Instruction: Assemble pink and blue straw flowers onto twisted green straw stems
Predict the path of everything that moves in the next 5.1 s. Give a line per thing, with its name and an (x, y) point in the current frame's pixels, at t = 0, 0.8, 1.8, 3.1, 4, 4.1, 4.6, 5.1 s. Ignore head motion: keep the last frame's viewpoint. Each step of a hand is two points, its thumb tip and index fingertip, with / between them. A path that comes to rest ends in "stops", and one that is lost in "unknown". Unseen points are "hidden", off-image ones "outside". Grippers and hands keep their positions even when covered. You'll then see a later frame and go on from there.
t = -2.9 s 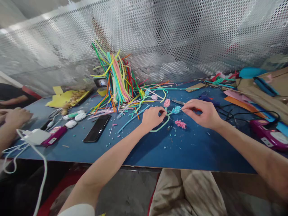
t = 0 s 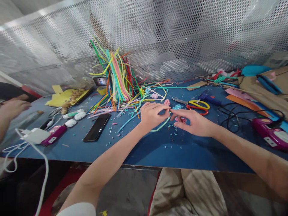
pink and blue straw flower sprig with green stem: (171, 113) (171, 112) (173, 112) (171, 112) (171, 109) (172, 108) (180, 95) (180, 90)
left hand: (167, 109)/(169, 109) (167, 107)/(168, 107) (171, 111)/(172, 109) (169, 106)/(168, 105) (164, 103)/(161, 106) (162, 101)/(159, 105) (169, 108)/(168, 114) (164, 102)/(172, 109)
right hand: (176, 125)/(167, 111) (178, 121)/(169, 109) (179, 119)/(171, 112) (179, 118)/(179, 116) (180, 112)/(179, 109) (183, 108)/(182, 106) (190, 99)/(193, 97) (191, 97)/(193, 95)

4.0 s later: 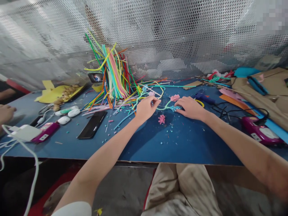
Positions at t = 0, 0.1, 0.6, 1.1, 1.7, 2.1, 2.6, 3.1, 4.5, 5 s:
pink and blue straw flower sprig with green stem: (167, 107) (168, 106) (176, 93) (176, 88) (166, 98) (167, 99) (174, 107) (174, 106) (174, 107) (172, 105)
left hand: (160, 101)/(157, 104) (158, 99)/(155, 103) (165, 106)/(164, 111) (160, 100)/(168, 107) (165, 102)/(168, 103) (165, 102)/(166, 104) (174, 110)/(176, 112) (174, 109)/(173, 110) (174, 109)/(173, 107) (171, 106)/(170, 107)
right hand: (176, 110)/(175, 108) (179, 107)/(178, 105) (186, 97)/(189, 96) (186, 96)/(188, 94) (181, 106)/(178, 101) (175, 113)/(175, 98) (175, 109)/(174, 108) (176, 107)/(174, 107) (174, 110)/(174, 110) (181, 102)/(181, 103)

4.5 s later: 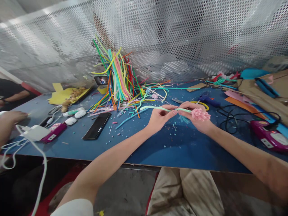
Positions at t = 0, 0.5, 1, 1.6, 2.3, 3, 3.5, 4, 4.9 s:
pink and blue straw flower sprig with green stem: (178, 110) (176, 108) (163, 99) (175, 113) (176, 114) (174, 112) (172, 113) (176, 114) (178, 109)
left hand: (178, 112)/(177, 110) (175, 109)/(174, 109) (163, 99)/(162, 103) (176, 117)/(176, 116) (170, 109)/(172, 103) (167, 110)/(170, 109) (162, 103)/(163, 103) (166, 108)/(168, 104) (170, 108)/(169, 106)
right hand: (179, 113)/(179, 113) (186, 105)/(185, 105) (197, 93)/(197, 93) (192, 98)/(193, 97) (224, 105)/(176, 109) (205, 118)/(172, 113) (196, 115)/(172, 110) (179, 113)/(179, 112) (182, 109)/(182, 112)

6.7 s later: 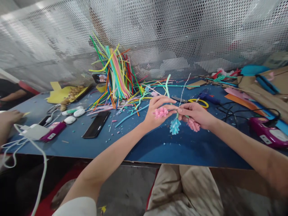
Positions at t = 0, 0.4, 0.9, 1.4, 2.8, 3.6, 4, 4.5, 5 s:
pink and blue straw flower sprig with green stem: (178, 112) (175, 111) (176, 111) (176, 109) (181, 106) (175, 110) (175, 110) (177, 112) (177, 112)
left hand: (176, 112)/(177, 108) (174, 109)/(172, 109) (175, 107)/(174, 111) (175, 108)/(176, 109) (177, 109)/(176, 106) (174, 108)/(172, 110) (175, 109)/(171, 110) (175, 112)/(176, 110) (176, 110)/(176, 112)
right hand: (178, 110)/(180, 118) (177, 109)/(177, 114) (177, 108)/(179, 113) (178, 108)/(179, 110) (184, 102)/(184, 105) (175, 112)/(177, 114) (175, 112)/(177, 114) (177, 112)/(181, 117) (177, 112)/(179, 113)

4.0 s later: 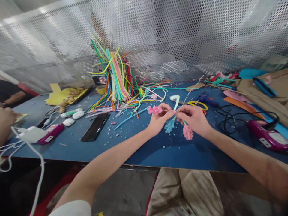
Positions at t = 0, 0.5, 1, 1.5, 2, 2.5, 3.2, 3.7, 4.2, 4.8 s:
pink and blue straw flower sprig with green stem: (175, 113) (177, 115) (177, 114) (177, 112) (180, 108) (179, 110) (177, 115) (175, 114) (180, 112) (178, 117)
left hand: (175, 112)/(170, 112) (174, 114)/(176, 112) (176, 113)/(175, 114) (176, 111)/(175, 113) (176, 116)/(179, 117) (172, 118)/(170, 119) (173, 119)/(176, 114) (175, 113)/(171, 115) (169, 109)/(164, 107) (175, 116)/(176, 112)
right hand: (175, 115)/(177, 117) (176, 115)/(181, 119) (177, 115)/(179, 115) (177, 112)/(176, 112) (182, 105)/(182, 108) (181, 108)/(179, 109) (177, 115)/(177, 115) (176, 113)/(176, 114) (179, 108)/(180, 112) (176, 116)/(178, 120)

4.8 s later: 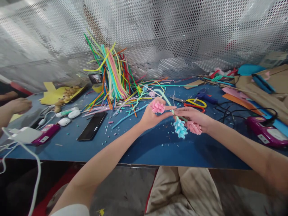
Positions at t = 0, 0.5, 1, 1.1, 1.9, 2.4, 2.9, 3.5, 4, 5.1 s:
pink and blue straw flower sprig with green stem: (176, 115) (173, 111) (180, 104) (180, 104) (176, 105) (176, 104) (175, 109) (173, 114) (177, 110) (177, 107)
left hand: (173, 114)/(174, 110) (171, 111)/(171, 112) (153, 94)/(158, 96) (147, 92)/(154, 93) (170, 108)/(174, 105) (173, 105)/(174, 105) (172, 109)/(170, 109) (172, 106)/(170, 116) (169, 110)/(169, 102) (172, 109)/(175, 106)
right hand: (174, 114)/(176, 118) (175, 112)/(174, 111) (182, 102)/(181, 102) (181, 104)/(181, 104) (181, 111)/(175, 109) (182, 106)/(179, 105) (178, 107)/(176, 109) (175, 114)/(176, 115) (176, 108)/(178, 113) (180, 105)/(180, 109)

